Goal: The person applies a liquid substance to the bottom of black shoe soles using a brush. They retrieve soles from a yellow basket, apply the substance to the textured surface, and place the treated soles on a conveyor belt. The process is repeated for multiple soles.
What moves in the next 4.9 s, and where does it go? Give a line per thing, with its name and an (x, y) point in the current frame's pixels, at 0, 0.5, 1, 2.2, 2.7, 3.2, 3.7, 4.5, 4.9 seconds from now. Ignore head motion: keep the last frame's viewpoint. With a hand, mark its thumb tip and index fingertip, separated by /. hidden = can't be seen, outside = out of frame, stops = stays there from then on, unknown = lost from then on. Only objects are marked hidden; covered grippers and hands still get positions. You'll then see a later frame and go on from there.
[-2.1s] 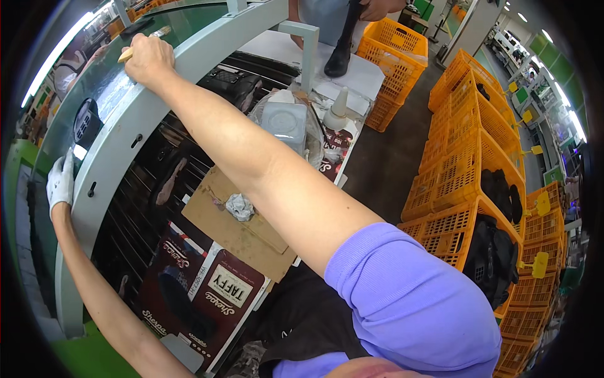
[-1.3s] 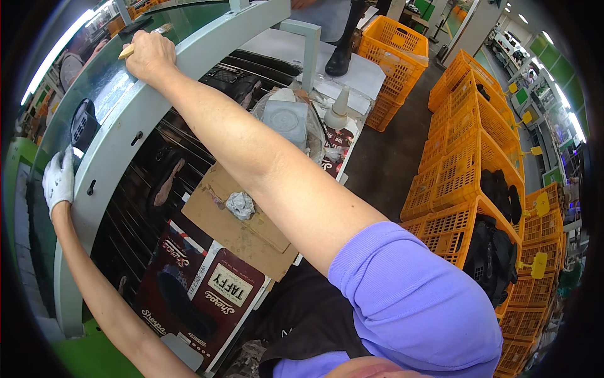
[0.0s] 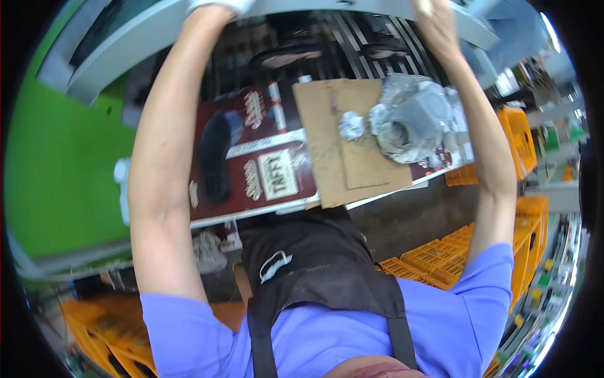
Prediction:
wooden-handled brush: (425, 6) (451, 156) (429, 148) (423, 141) (426, 143) (431, 147) (434, 161) (441, 156) (422, 161)
black shoe sole: (214, 156) (214, 156) (216, 136) (197, 145) (204, 149) (228, 169) (294, 152) (294, 142) (306, 143)
left hand: outside (251, 122)/(222, 103) (229, 161)/(193, 138) (221, 158)/(202, 147) (217, 158)/(219, 151) (206, 164)/(240, 155) (273, 153)/(309, 148) (336, 158)/(315, 117) (352, 161)/(325, 116)
right hand: outside (456, 161)/(440, 145) (421, 142)/(421, 142) (414, 136)/(415, 141) (415, 135)/(417, 140) (423, 137)/(420, 141) (429, 152)/(425, 152) (444, 157)/(440, 152) (431, 175)/(425, 157)

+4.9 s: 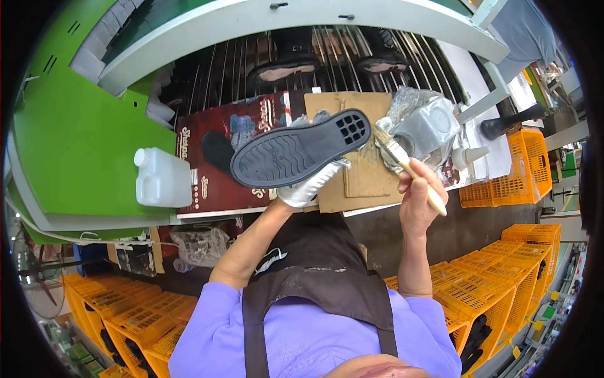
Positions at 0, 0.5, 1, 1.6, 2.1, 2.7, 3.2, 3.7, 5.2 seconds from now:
wooden-handled brush: (408, 166) (371, 178) (353, 183) (341, 190) (327, 196) (316, 202) (316, 204) (324, 201) (321, 200)
black shoe sole: (300, 149) (300, 164) (304, 171) (304, 174) (305, 174) (314, 178) (323, 183) (318, 203) (297, 191)
left hand: (341, 166)/(316, 123) (348, 178)/(343, 139) (342, 182)/(331, 142) (331, 186)/(318, 142) (333, 188)/(322, 145) (336, 196)/(333, 165) (334, 219)/(339, 207) (326, 243)/(339, 226) (261, 167)/(308, 172)
right hand: (416, 180)/(412, 162) (354, 200)/(372, 171) (334, 205)/(353, 174) (320, 207)/(340, 185) (309, 215)/(326, 190) (302, 221)/(316, 194) (305, 224)/(315, 198) (315, 221)/(321, 198) (315, 218)/(314, 198)

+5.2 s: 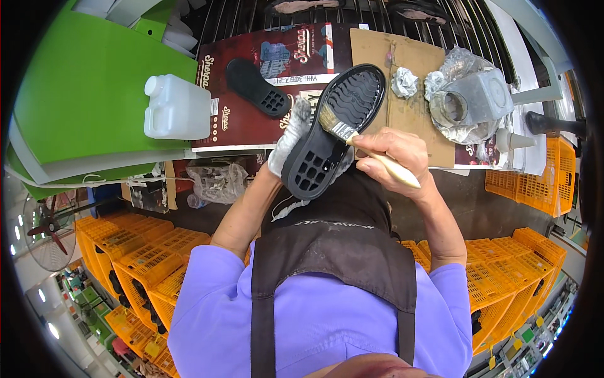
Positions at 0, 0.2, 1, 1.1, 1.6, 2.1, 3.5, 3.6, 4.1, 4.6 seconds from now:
wooden-handled brush: (364, 146) (357, 155) (351, 188) (350, 189) (355, 188) (363, 180) (412, 147) (414, 142) (400, 126) (394, 134)
black shoe sole: (334, 130) (330, 122) (338, 139) (336, 151) (344, 165) (353, 175) (342, 163) (343, 161) (364, 150) (360, 139)
left hand: (293, 97)/(349, 110) (292, 93)/(346, 102) (321, 108)/(355, 114) (336, 137)/(360, 128) (347, 159)/(366, 163) (352, 150)/(363, 174) (313, 127)/(343, 126) (311, 126)/(353, 136) (363, 163)/(362, 134) (364, 172)/(350, 112)
right hand: (354, 165)/(357, 141) (346, 175)/(349, 151) (351, 230)/(350, 186) (353, 231)/(349, 187) (364, 212)/(354, 193) (383, 195)/(363, 189) (411, 166)/(402, 151) (414, 158)/(406, 143) (393, 130)/(395, 114) (380, 129)/(384, 120)

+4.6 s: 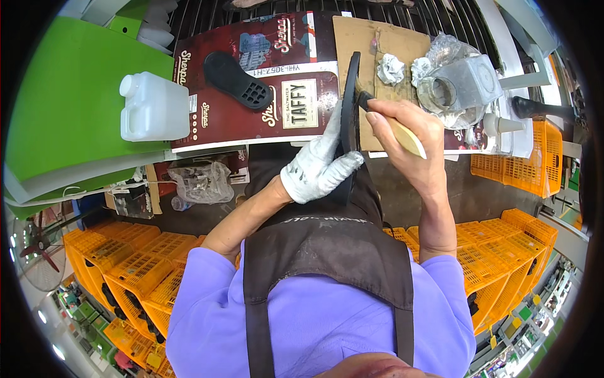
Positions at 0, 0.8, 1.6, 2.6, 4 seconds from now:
wooden-handled brush: (387, 121) (397, 118) (344, 171) (342, 184) (378, 107)
black shoe sole: (350, 128) (332, 118) (321, 122) (314, 113) (319, 133)
left hand: (356, 162)/(338, 100) (311, 119)/(341, 115) (294, 108)/(329, 109) (290, 102)/(327, 108) (288, 107)/(332, 118)
right hand: (373, 117)/(376, 107) (385, 127)/(384, 112) (357, 189)/(338, 183) (338, 197)/(333, 187) (378, 117)/(370, 103)

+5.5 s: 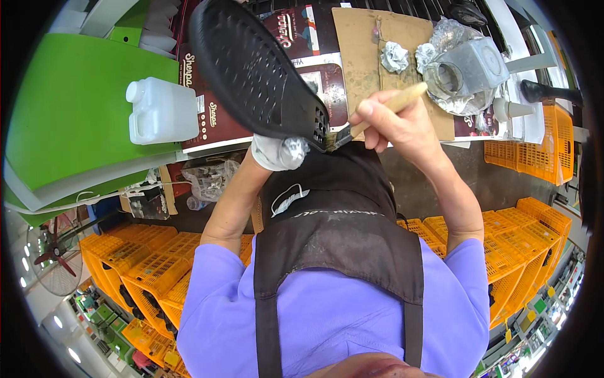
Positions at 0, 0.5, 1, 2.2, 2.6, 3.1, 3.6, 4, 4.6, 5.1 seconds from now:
wooden-handled brush: (372, 115) (364, 96) (385, 86) (487, 123) (500, 141) (493, 139) (539, 163) (524, 149) (485, 105) (464, 84)
black shoe sole: (264, 80) (259, 77) (315, 100) hidden hidden hidden hidden hidden hidden hidden
black shoe sole: (243, 77) (243, 77) (243, 77) (243, 77) (243, 77) (243, 77) (243, 77) (243, 77) (242, 78) (229, 77)
left hand: (305, 124)/(303, 90) (266, 127)/(289, 76) (280, 97)/(328, 91) unknown
right hand: (356, 101)/(353, 122) (390, 71)/(364, 85) (406, 78)/(380, 79) (506, 133)/(494, 124) (523, 152)/(508, 140) (518, 149)/(502, 141) (557, 180)/(545, 165) (542, 159)/(530, 147) (480, 95)/(477, 95) (454, 71)/(455, 82)

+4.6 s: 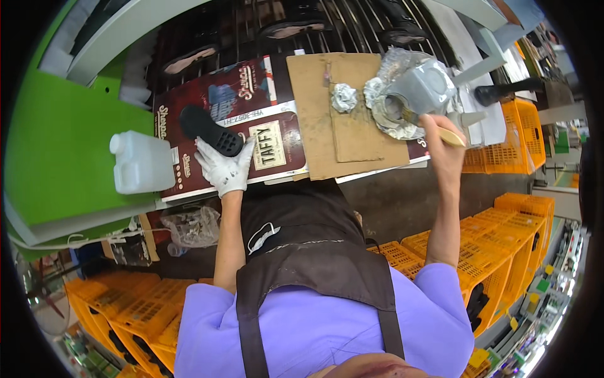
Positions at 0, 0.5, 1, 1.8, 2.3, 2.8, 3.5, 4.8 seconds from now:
wooden-handled brush: (430, 127) (412, 111) (427, 128) (429, 124) (414, 148) (374, 157) (349, 156) (305, 183)
black shoe sole: (211, 130) (200, 129) (191, 133) (258, 118) (282, 135) (291, 148) (292, 149) (305, 152)
left hand: (252, 142)/(197, 140) (227, 142)/(195, 135) (172, 140)/(192, 126) (284, 129)/(266, 95) (326, 146)/(296, 100) (335, 158)/(327, 121) (329, 165)/(322, 131) (328, 181)/(319, 149)
right hand: (425, 119)/(422, 120) (401, 101)/(404, 110) (420, 116)/(415, 121) (425, 124)/(421, 121) (431, 166)/(418, 141) (364, 190)/(375, 145) (334, 169)/(348, 146) (294, 206)/(306, 175)

